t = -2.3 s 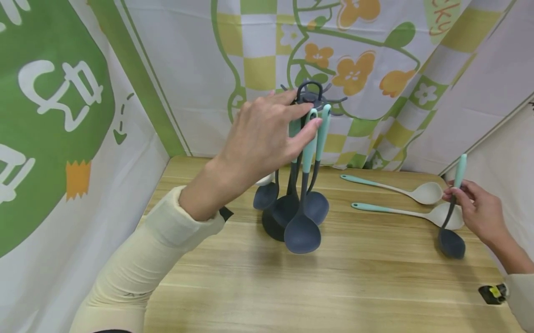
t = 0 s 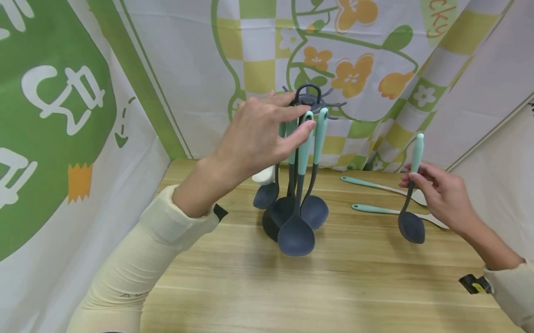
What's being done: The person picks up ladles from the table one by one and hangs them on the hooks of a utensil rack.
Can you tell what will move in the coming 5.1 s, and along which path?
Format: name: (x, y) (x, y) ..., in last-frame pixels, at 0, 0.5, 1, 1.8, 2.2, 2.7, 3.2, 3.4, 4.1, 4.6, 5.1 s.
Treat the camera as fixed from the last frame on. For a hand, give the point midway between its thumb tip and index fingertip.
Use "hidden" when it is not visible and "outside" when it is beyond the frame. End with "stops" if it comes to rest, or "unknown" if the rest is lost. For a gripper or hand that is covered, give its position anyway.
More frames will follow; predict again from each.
dark ladle with mint handle: (411, 190) (401, 185) (389, 179) (375, 167) (367, 167) (357, 168) (352, 167) (348, 168) (336, 166) (327, 163) (326, 162)
left hand: (303, 119) (302, 119) (300, 118) (296, 117) stops
right hand: (395, 173) (385, 169) (373, 165) (359, 153) (350, 155) (339, 156) (333, 155) (330, 155) (321, 155) (311, 152) (310, 150)

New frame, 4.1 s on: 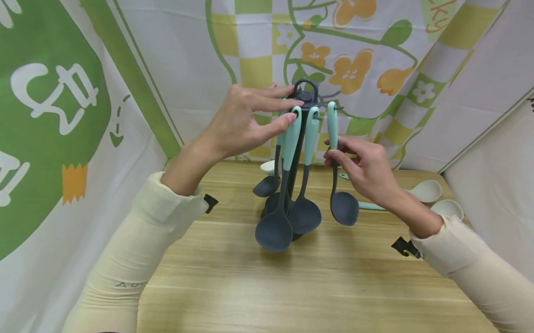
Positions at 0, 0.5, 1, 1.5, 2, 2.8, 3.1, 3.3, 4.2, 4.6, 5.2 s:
dark ladle with mint handle: (335, 165) (325, 162) stops
left hand: (290, 114) (290, 113) (289, 114) (289, 113) (292, 113) (308, 125) (307, 126) (307, 125) (306, 123) (306, 120) (308, 118)
right hand: (319, 153) (309, 150) (308, 148) (308, 147) (312, 148) (339, 152) (345, 157) (349, 161) (367, 170) (369, 176) (370, 187)

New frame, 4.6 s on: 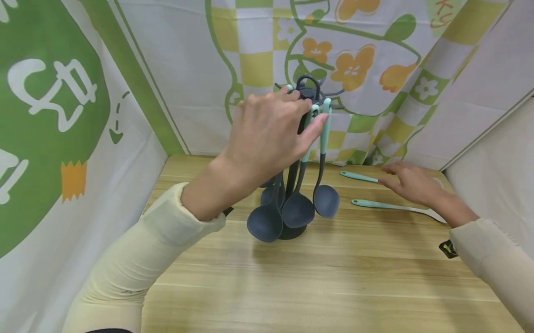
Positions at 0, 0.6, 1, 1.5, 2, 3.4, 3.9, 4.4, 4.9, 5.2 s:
right hand: (370, 174) (372, 185) (371, 192) (373, 199) (373, 203) (371, 205) (372, 203) (373, 201) (379, 193) (382, 191)

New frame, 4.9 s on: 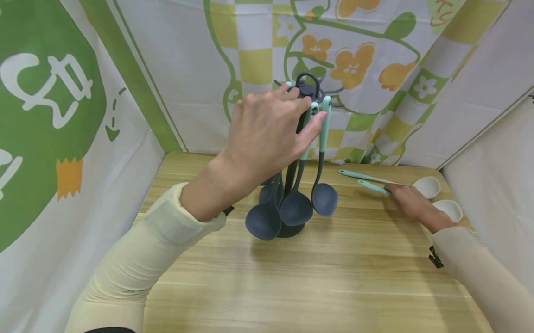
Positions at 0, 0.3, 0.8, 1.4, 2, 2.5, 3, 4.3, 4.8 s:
white ladle with mint handle: (409, 201) (412, 198) (416, 196) (422, 192) (430, 189) (437, 188) (446, 186) (459, 184) (466, 184)
left hand: (307, 113) (308, 113) (308, 112) (310, 117) (308, 114) (308, 111) (306, 111) (298, 109) (298, 108)
right hand: (377, 192) (380, 189) (388, 184) (400, 182) (409, 176) (417, 176) (427, 173) (447, 170) (454, 169)

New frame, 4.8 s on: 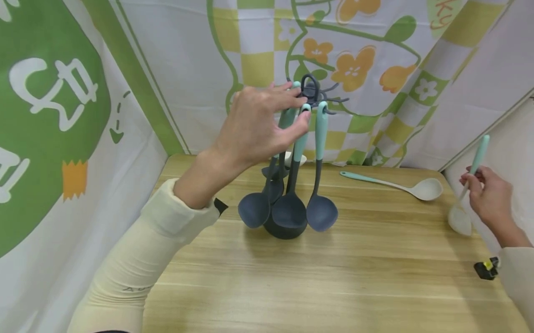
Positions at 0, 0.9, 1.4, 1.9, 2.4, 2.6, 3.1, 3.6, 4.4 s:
white ladle with mint handle: (467, 185) (439, 172) (416, 166) (400, 162) (386, 159) (378, 155) (366, 153) (360, 153) (346, 153)
right hand: (456, 171) (425, 159) (401, 155) (384, 152) (369, 150) (359, 147) (348, 146) (342, 146) (327, 148)

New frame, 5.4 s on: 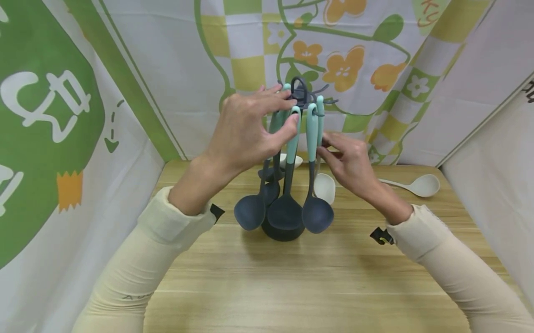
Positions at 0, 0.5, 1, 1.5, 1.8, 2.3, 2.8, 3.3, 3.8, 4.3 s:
white ladle with mint handle: (320, 153) (317, 152) (316, 152) (306, 162) stops
right hand: (304, 142) (303, 144) (304, 146) (318, 145) (332, 141) (348, 137) (355, 143) (358, 154) (359, 163) (353, 171)

